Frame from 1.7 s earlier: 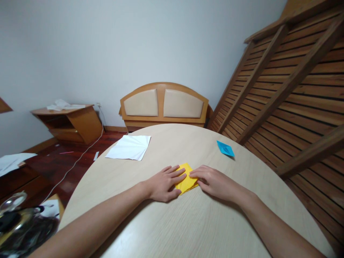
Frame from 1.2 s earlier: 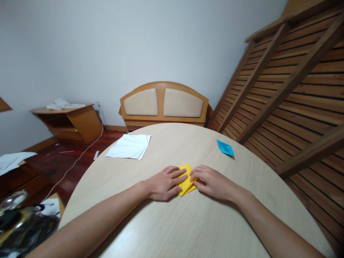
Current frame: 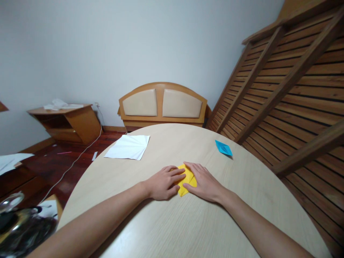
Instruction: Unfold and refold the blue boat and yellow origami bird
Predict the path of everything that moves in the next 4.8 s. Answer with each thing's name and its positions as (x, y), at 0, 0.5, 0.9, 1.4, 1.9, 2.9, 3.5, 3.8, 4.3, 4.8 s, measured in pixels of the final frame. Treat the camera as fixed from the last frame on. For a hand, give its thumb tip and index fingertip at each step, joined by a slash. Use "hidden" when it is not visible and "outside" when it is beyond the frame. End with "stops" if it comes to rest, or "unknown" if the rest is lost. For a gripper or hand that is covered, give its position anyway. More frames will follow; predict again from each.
yellow origami paper: (186, 180) (186, 180) (187, 180) (188, 182) (186, 180) (181, 174) (182, 171) (182, 170) (182, 167) (183, 167)
left hand: (179, 188)/(188, 178) (180, 189)/(188, 178) (180, 189)/(188, 178) (182, 191)/(190, 179) (181, 189)/(187, 177) (179, 180)/(180, 173) (179, 184)/(183, 172) (179, 183)/(183, 172) (178, 181)/(183, 173) (173, 166)/(175, 167)
right hand: (185, 184)/(183, 165) (182, 189)/(183, 162) (192, 170)/(193, 156) (188, 169)/(190, 160) (190, 173)/(187, 167) (183, 187)/(179, 173) (191, 174)/(184, 172) (187, 180)/(182, 175) (187, 171)/(184, 173) (190, 170)/(186, 168)

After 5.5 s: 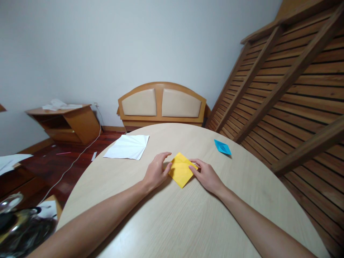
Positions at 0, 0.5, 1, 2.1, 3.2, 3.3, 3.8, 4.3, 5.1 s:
yellow origami paper: (181, 170) (183, 173) (182, 172) (181, 167) (180, 170) (180, 170) (182, 174) (183, 177) (182, 180)
left hand: (170, 164)/(173, 156) (177, 181)/(182, 177) (180, 181)/(182, 178) (176, 174)/(179, 172) (177, 176)/(177, 164) (178, 179)/(177, 163) (182, 186)/(182, 167) (181, 188)/(184, 171) (180, 195)/(187, 170)
right hand: (189, 166)/(186, 162) (192, 168)/(190, 163) (187, 175)/(185, 175) (186, 176)/(181, 173) (185, 194)/(180, 193) (185, 189)/(184, 193) (193, 166)/(187, 165) (192, 171)/(185, 171) (186, 175)/(181, 164)

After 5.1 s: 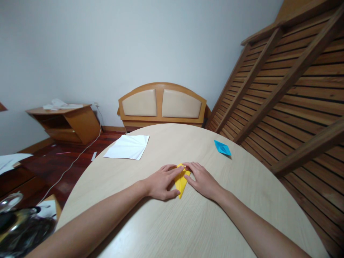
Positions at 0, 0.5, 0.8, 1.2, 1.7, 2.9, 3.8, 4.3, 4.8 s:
left hand: (179, 195)/(186, 171) (177, 190)/(186, 174) (176, 191)/(185, 175) (178, 190)/(186, 175) (179, 192)/(187, 180) (180, 179)/(179, 177) (172, 182)/(180, 178) (172, 175)/(173, 174) (172, 172)/(172, 171)
right hand: (186, 175)/(180, 165) (180, 195)/(179, 165) (184, 177)/(183, 160) (188, 170)/(186, 163) (186, 172)/(186, 164) (187, 175)/(182, 174) (194, 183)/(191, 181) (193, 177)/(192, 177) (190, 172)/(189, 172)

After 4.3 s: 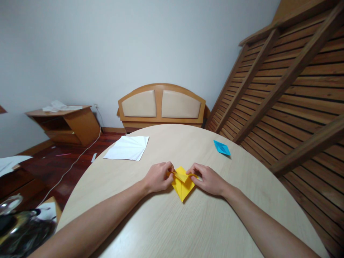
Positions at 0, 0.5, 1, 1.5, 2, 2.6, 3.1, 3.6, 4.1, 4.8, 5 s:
yellow origami paper: (183, 183) (183, 182) (181, 182) (178, 182) (178, 183) (185, 185) (184, 182) (183, 184) (184, 192) (183, 193) (180, 189)
left hand: (172, 175)/(173, 174) (172, 172)/(171, 172) (173, 171)/(171, 171) (172, 166)/(170, 168) (174, 168)/(174, 168) (173, 169)/(176, 170) (173, 168)/(173, 168) (173, 168)/(172, 169) (176, 171)/(176, 165) (175, 170)/(175, 165) (173, 168)/(173, 163)
right hand: (193, 178)/(192, 177) (190, 172)/(189, 172) (186, 171)/(187, 172) (183, 174)/(185, 175) (183, 174)/(184, 175) (186, 172)/(186, 171) (188, 173)/(188, 173) (187, 173)/(187, 174) (184, 171)/(185, 172) (178, 178)/(180, 174) (175, 191)/(178, 177)

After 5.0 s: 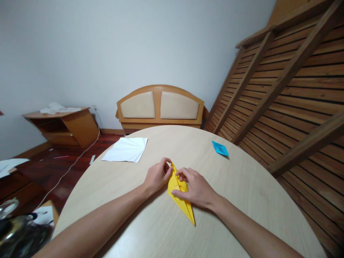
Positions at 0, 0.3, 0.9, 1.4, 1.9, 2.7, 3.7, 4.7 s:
yellow origami paper: (179, 191) (178, 192) (178, 178) (175, 172) (178, 173) (180, 169) (182, 174) (182, 178)
left hand: (171, 169)/(171, 164) (169, 169)/(170, 162) (177, 179)/(182, 170) (170, 172)/(170, 160) (177, 181)/(180, 169) (172, 170)/(172, 170) (178, 180)/(179, 172) (179, 180)/(176, 178)
right hand: (174, 193)/(177, 178) (175, 200)/(174, 183) (179, 183)/(174, 179) (178, 194)/(174, 175) (184, 183)/(176, 176) (189, 168)/(185, 167) (188, 171)/(187, 172) (184, 178)/(184, 174)

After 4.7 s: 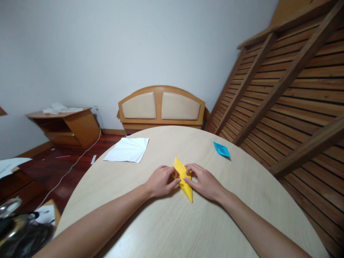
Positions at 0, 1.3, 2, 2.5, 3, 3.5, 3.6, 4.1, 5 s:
yellow origami paper: (183, 178) (185, 181) (183, 182) (183, 183) (184, 185) (185, 186) (185, 186) (185, 186) (180, 186)
left hand: (180, 180)/(178, 179) (175, 179)/(179, 179) (174, 174)/(174, 173) (175, 176)/(175, 174) (177, 172)/(178, 172) (177, 174)/(180, 174) (176, 172)/(180, 174) (176, 172)/(177, 173) (172, 170)/(176, 169)
right hand: (186, 179)/(185, 175) (195, 178)/(192, 178) (189, 176)/(189, 176) (188, 171)/(190, 176) (187, 169)/(189, 178) (187, 170)/(189, 178) (186, 171)/(188, 178) (189, 176)/(186, 174) (183, 182)/(182, 173)

